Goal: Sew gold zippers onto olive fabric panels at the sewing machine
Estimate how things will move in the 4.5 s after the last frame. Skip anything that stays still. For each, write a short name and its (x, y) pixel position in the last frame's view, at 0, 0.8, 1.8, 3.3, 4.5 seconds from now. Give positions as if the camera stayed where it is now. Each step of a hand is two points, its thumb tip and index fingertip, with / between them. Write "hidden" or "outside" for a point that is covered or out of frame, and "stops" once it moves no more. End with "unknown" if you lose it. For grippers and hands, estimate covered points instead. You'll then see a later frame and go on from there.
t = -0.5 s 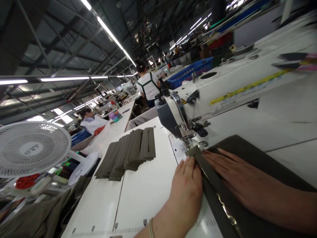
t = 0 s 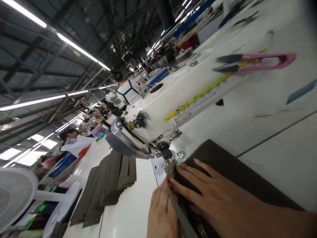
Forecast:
olive slotted zipper facing strip: (182, 212) (187, 218) (197, 221) (186, 197) (187, 197)
olive fabric panel with gold zipper: (225, 188) (229, 191) (233, 202) (205, 178) (212, 181)
left hand: (172, 200)/(179, 181) (174, 201)/(182, 184) (169, 202)/(180, 184) (175, 178)/(176, 171) (175, 179)/(177, 171)
right hand: (190, 199)/(170, 182) (187, 203)/(169, 178) (194, 206)/(171, 182) (188, 185)/(161, 173) (189, 182)/(163, 171)

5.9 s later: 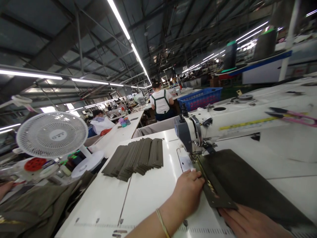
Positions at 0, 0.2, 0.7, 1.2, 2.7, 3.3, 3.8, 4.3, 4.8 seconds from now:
olive slotted zipper facing strip: (209, 183) (210, 183) (208, 176) (203, 166) (207, 168) (211, 167) (209, 166) (210, 168) (205, 166)
olive fabric panel with gold zipper: (243, 185) (243, 185) (237, 174) (229, 165) (226, 161) (232, 164) (230, 163) (232, 164) (227, 162)
left hand: (202, 187)/(206, 182) (205, 187)/(206, 181) (202, 180)/(203, 174) (194, 171)/(197, 170) (201, 176)/(203, 172) (201, 172)/(204, 171) (201, 172)/(204, 171) (201, 173)/(204, 172) (201, 178)/(207, 177)
right hand: (231, 220)/(214, 215) (231, 221)/(215, 215) (233, 203)/(213, 201) (218, 179)/(205, 183) (208, 160)/(206, 163) (207, 159)/(208, 159) (206, 157)/(208, 159) (206, 153)/(208, 158) (214, 179)/(202, 175)

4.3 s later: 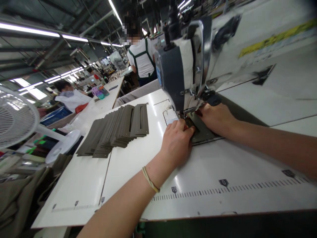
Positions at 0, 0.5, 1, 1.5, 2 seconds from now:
olive slotted zipper facing strip: (198, 127) (195, 126) (196, 122) (191, 122) (190, 121)
olive fabric panel with gold zipper: (225, 118) (224, 116) (224, 110) (219, 108) (215, 108)
left hand: (189, 135)/(192, 132) (189, 141)/(196, 138) (192, 135)/(195, 132) (183, 132)/(188, 129) (181, 131)/(186, 131)
right hand: (194, 112)/(196, 117) (206, 139)/(191, 137) (202, 131)/(185, 131) (200, 125)/(189, 129) (200, 121)/(195, 128)

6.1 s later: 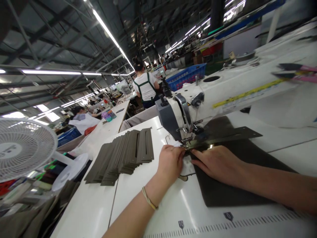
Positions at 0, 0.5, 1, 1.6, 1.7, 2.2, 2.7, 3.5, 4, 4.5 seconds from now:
olive slotted zipper facing strip: (220, 138) (223, 138) (226, 135) (219, 135) (218, 134) (219, 132) (206, 173) (201, 150) (204, 174) (207, 186)
olive fabric panel with gold zipper: (235, 172) (237, 173) (238, 173) (230, 168) (230, 168) (227, 164) (222, 180) (218, 178) (239, 175) (235, 179)
left hand: (181, 152)/(186, 152) (186, 155)/(188, 154) (186, 153)/(188, 155) (184, 153)/(186, 156) (184, 153)/(186, 157) (183, 152)/(184, 155) (192, 179)/(194, 170) (197, 155)/(197, 154) (192, 172)/(194, 174) (192, 169)/(192, 166)
right hand: (194, 157)/(193, 154) (195, 155)/(189, 148) (195, 154)/(189, 149) (194, 152)/(187, 148) (194, 152)/(187, 149) (196, 151)/(192, 142) (229, 186)/(213, 185) unknown

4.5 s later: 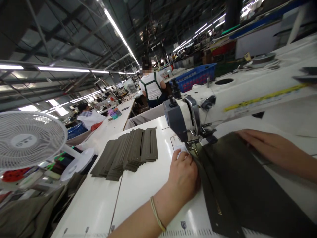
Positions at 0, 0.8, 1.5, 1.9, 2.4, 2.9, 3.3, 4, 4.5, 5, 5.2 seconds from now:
olive slotted zipper facing strip: (212, 190) (213, 190) (216, 192) (218, 193) (218, 186) (214, 184) (214, 183) (212, 180) (210, 175) (204, 165) (203, 163)
olive fabric panel with gold zipper: (243, 185) (240, 185) (251, 188) (257, 189) (250, 181) (238, 176) (236, 171) (241, 172) (241, 165) (236, 161) (234, 160)
left hand: (197, 171)/(196, 169) (188, 162)/(193, 155) (195, 158)/(201, 158) (198, 159)/(202, 158) (197, 158)/(198, 159) (200, 173)/(202, 170) (200, 170)/(202, 171) (204, 179)/(208, 172) (200, 174)/(204, 167) (202, 185)/(208, 172) (204, 182)/(208, 179)

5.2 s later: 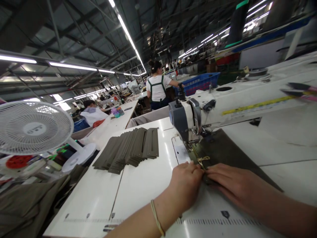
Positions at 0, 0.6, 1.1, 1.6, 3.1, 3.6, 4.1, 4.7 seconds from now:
olive slotted zipper facing strip: (201, 161) (202, 161) (200, 156) (199, 153) (203, 161) (196, 153) (197, 151) (196, 154)
olive fabric panel with gold zipper: (229, 159) (232, 161) (226, 153) (221, 151) (223, 152) (222, 152) (220, 149) (221, 149)
left hand: (200, 178)/(204, 176) (205, 178)/(207, 173) (200, 167)/(203, 166) (197, 166)/(200, 162) (194, 163)/(199, 164) (192, 164)/(198, 164) (189, 159)/(194, 158) (193, 163)/(197, 165)
right hand: (215, 177)/(205, 179) (221, 180)/(205, 184) (214, 168)/(200, 172) (204, 165)/(197, 164) unknown

